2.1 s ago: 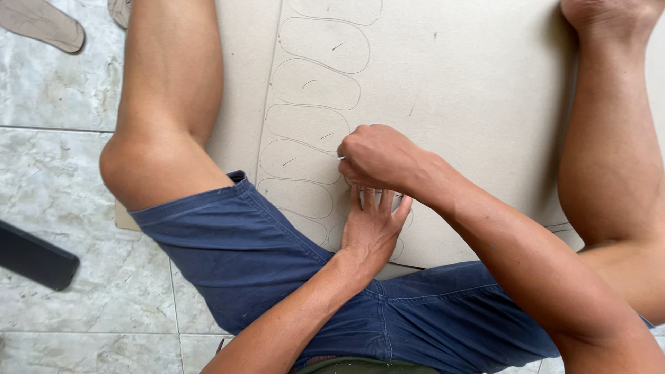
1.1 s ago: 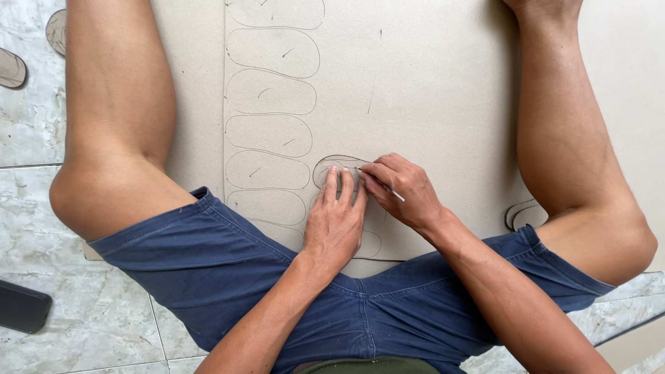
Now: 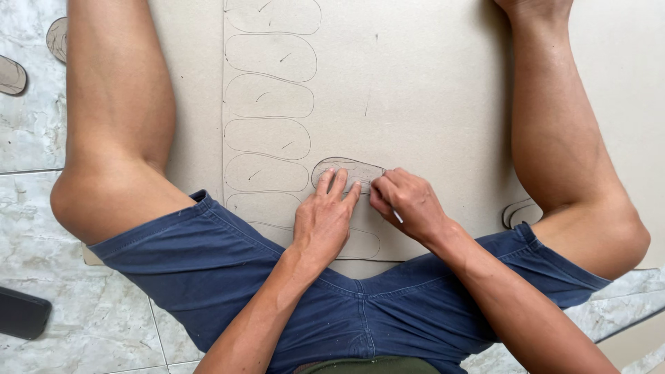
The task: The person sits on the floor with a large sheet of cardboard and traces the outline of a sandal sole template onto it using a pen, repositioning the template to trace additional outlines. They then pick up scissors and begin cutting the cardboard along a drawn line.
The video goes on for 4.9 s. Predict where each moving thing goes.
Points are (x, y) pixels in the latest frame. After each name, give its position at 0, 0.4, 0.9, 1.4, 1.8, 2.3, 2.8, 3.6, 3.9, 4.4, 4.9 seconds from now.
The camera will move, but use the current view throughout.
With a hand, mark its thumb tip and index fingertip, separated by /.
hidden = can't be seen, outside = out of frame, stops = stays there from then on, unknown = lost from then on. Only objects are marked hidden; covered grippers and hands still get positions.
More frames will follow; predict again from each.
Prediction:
thin pen with white end: (390, 207) (385, 210) (419, 180) (399, 179) (398, 184) (379, 202) (389, 198) (380, 195) (384, 192) (440, 164) (447, 156)
left hand: (336, 211)/(356, 183) (342, 210)/(356, 181) (357, 185)/(361, 183) (337, 188)/(343, 197) (312, 180)/(314, 176) (341, 222)/(346, 185) (340, 224)/(350, 184) (339, 224)/(345, 185) (338, 223)/(349, 185) (340, 221)/(349, 183) (349, 221)/(359, 184)
right hand: (376, 192)/(380, 191) (366, 198)/(372, 195) (381, 180)/(377, 182) (361, 188)/(358, 193) (359, 180)/(360, 179) (358, 190)/(358, 183) (369, 180)/(371, 180) (363, 185)/(367, 183) (364, 180)/(367, 182) (402, 154)/(399, 150) (414, 146)/(408, 143)

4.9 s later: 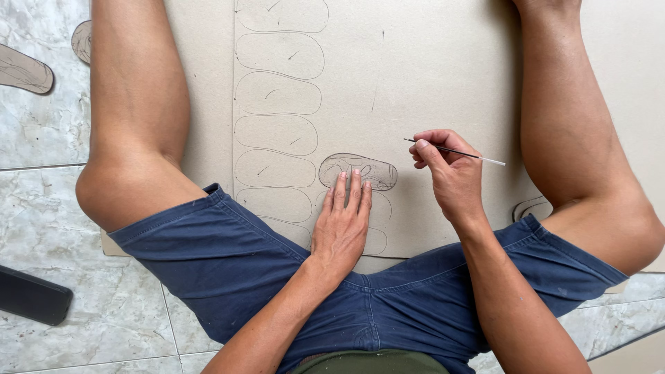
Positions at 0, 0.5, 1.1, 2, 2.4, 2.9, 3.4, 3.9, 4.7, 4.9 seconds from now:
cardboard sandal sole template: (359, 172) (359, 172) (355, 184) (359, 171) (357, 172) (357, 173) (354, 182) (353, 173) (338, 154) (359, 132)
thin pen with white end: (454, 152) (411, 153) (315, 159) (327, 197) (338, 244) (414, 164) (321, 150) (405, 220) (395, 154) (408, 128)
left hand: (356, 218)/(366, 181) (358, 220)/(368, 181) (369, 215)/(378, 186) (374, 201)/(379, 189) (370, 188)/(380, 185) (372, 204)/(381, 177) (370, 214)/(376, 185) (355, 197)/(378, 165) (337, 138)/(346, 123) (319, 153)/(304, 127)
right hand: (420, 142)/(415, 140) (388, 145)/(381, 143) (325, 162)/(337, 170) (328, 239)/(325, 202) (336, 230)/(331, 213) (399, 159)/(391, 152) (325, 158)/(331, 167) (397, 221)/(385, 219) (372, 154)/(369, 145) (388, 134)/(394, 125)

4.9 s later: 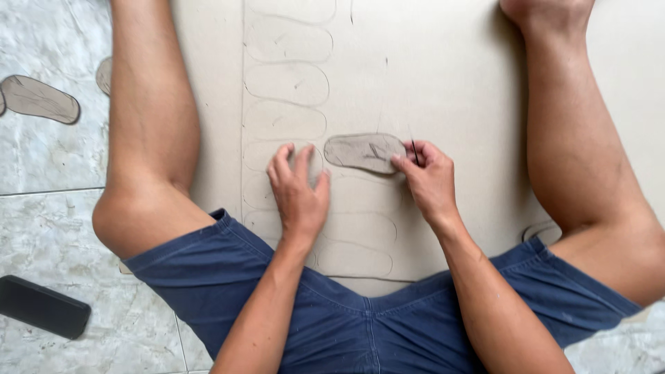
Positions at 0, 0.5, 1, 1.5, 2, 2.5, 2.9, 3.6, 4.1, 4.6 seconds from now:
thin pen with white end: (414, 149) (413, 161) (409, 162) (409, 164) (410, 165) (404, 161) (421, 161) (409, 133) (448, 139) (432, 128)
left hand: (325, 173)/(311, 149) (338, 179)/(331, 161) (338, 177)/(329, 161) (335, 177)/(327, 160) (337, 176)/(329, 160) (341, 178)/(329, 150) (380, 201)/(384, 168) (393, 210)/(387, 170) stops
right hand: (393, 155)/(400, 146) (393, 167)/(405, 158) (392, 169)/(402, 158) (389, 171)/(398, 160) (391, 173)/(402, 156) (378, 182)/(400, 148) (404, 155)/(405, 151) (389, 130)/(374, 127) (431, 131)/(413, 129) (411, 125)/(393, 120)

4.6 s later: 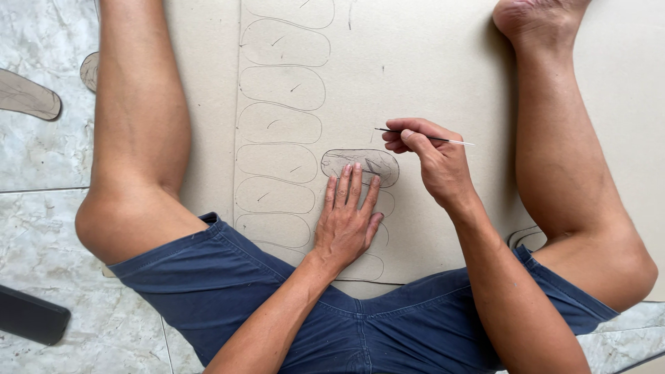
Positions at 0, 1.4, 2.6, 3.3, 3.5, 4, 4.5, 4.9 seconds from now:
cardboard sandal sole template: (359, 168) (355, 178) (358, 168) (356, 169) (358, 172) (338, 140) (352, 186) (353, 189)
thin pen with white end: (425, 136) (317, 144) (336, 233) (398, 218) (431, 193) (425, 186) (390, 191) (400, 192)
left hand: (382, 215)/(377, 178) (373, 213)/(383, 176) (372, 198)/(375, 191) (363, 179)/(376, 179) (349, 167)/(369, 147) (324, 135)/(331, 113) (345, 182)/(346, 163) (345, 184)/(350, 169)
right hand: (405, 133)/(388, 127) (327, 155)/(331, 164) (335, 236)/(330, 220) (398, 203)/(398, 179) (420, 176)/(410, 163) (436, 156)/(408, 160) (370, 184)/(366, 174) (378, 186)/(371, 178)

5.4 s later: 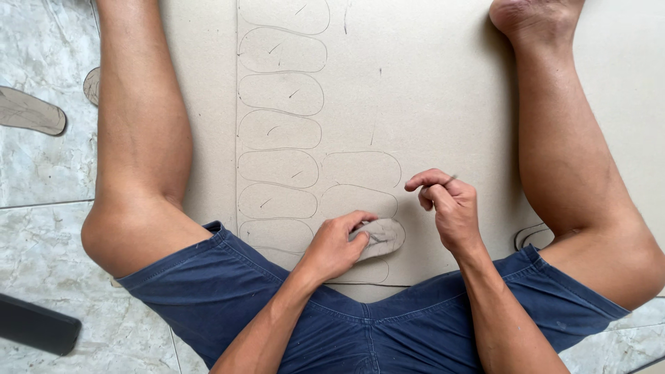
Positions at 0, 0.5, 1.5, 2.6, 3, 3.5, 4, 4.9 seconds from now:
cardboard sandal sole template: (369, 240) (366, 168) (363, 172) (361, 172) (362, 172) (357, 171) (366, 172) (364, 171)
thin pen with white end: (443, 184) (423, 166) (414, 176) (419, 170) (383, 145) (382, 141) (351, 252) (331, 239)
left hand: (369, 230)/(379, 213) (331, 187)/(320, 168) (333, 185)/(327, 175) (377, 213)/(381, 180) (378, 214)/(383, 179) (371, 210)/(386, 167) (363, 179)/(383, 183) (365, 172)/(384, 175)
right hand: (426, 191)/(408, 183) (396, 172)/(406, 164) (393, 186)/(401, 171) (409, 165)/(409, 163) (368, 148)/(354, 147) (368, 147)/(360, 148) (341, 236)/(334, 213) (332, 223)/(326, 202)

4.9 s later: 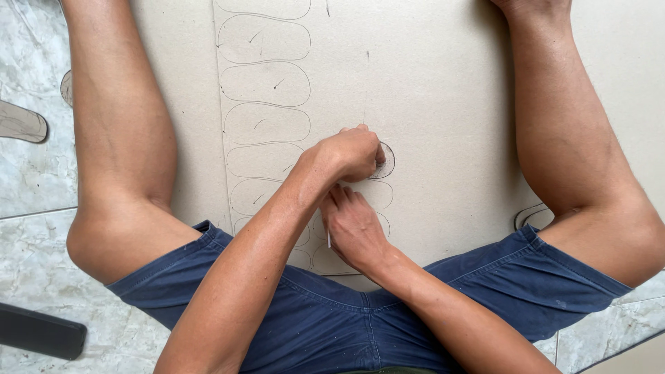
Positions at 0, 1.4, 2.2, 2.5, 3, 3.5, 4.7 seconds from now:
cardboard sandal sole template: (359, 160) (349, 162) (345, 118) (360, 117) (290, 169) (266, 156) (276, 153)
thin pen with white end: (329, 231) (404, 142) (412, 138) (426, 118) (382, 210) (400, 160) (371, 289)
left hand: (360, 162)/(380, 163) (345, 171)/(355, 143) (285, 131)/(285, 109) (326, 143)/(309, 117) (282, 153)/(273, 144) (259, 147)/(248, 133) (268, 142)/(257, 130)
right hand: (329, 215)/(321, 194) (389, 138)/(384, 125) (386, 129)/(386, 124) (396, 126)/(398, 119) (374, 177)/(360, 200) (379, 155)/(372, 144) (356, 289)/(348, 283)

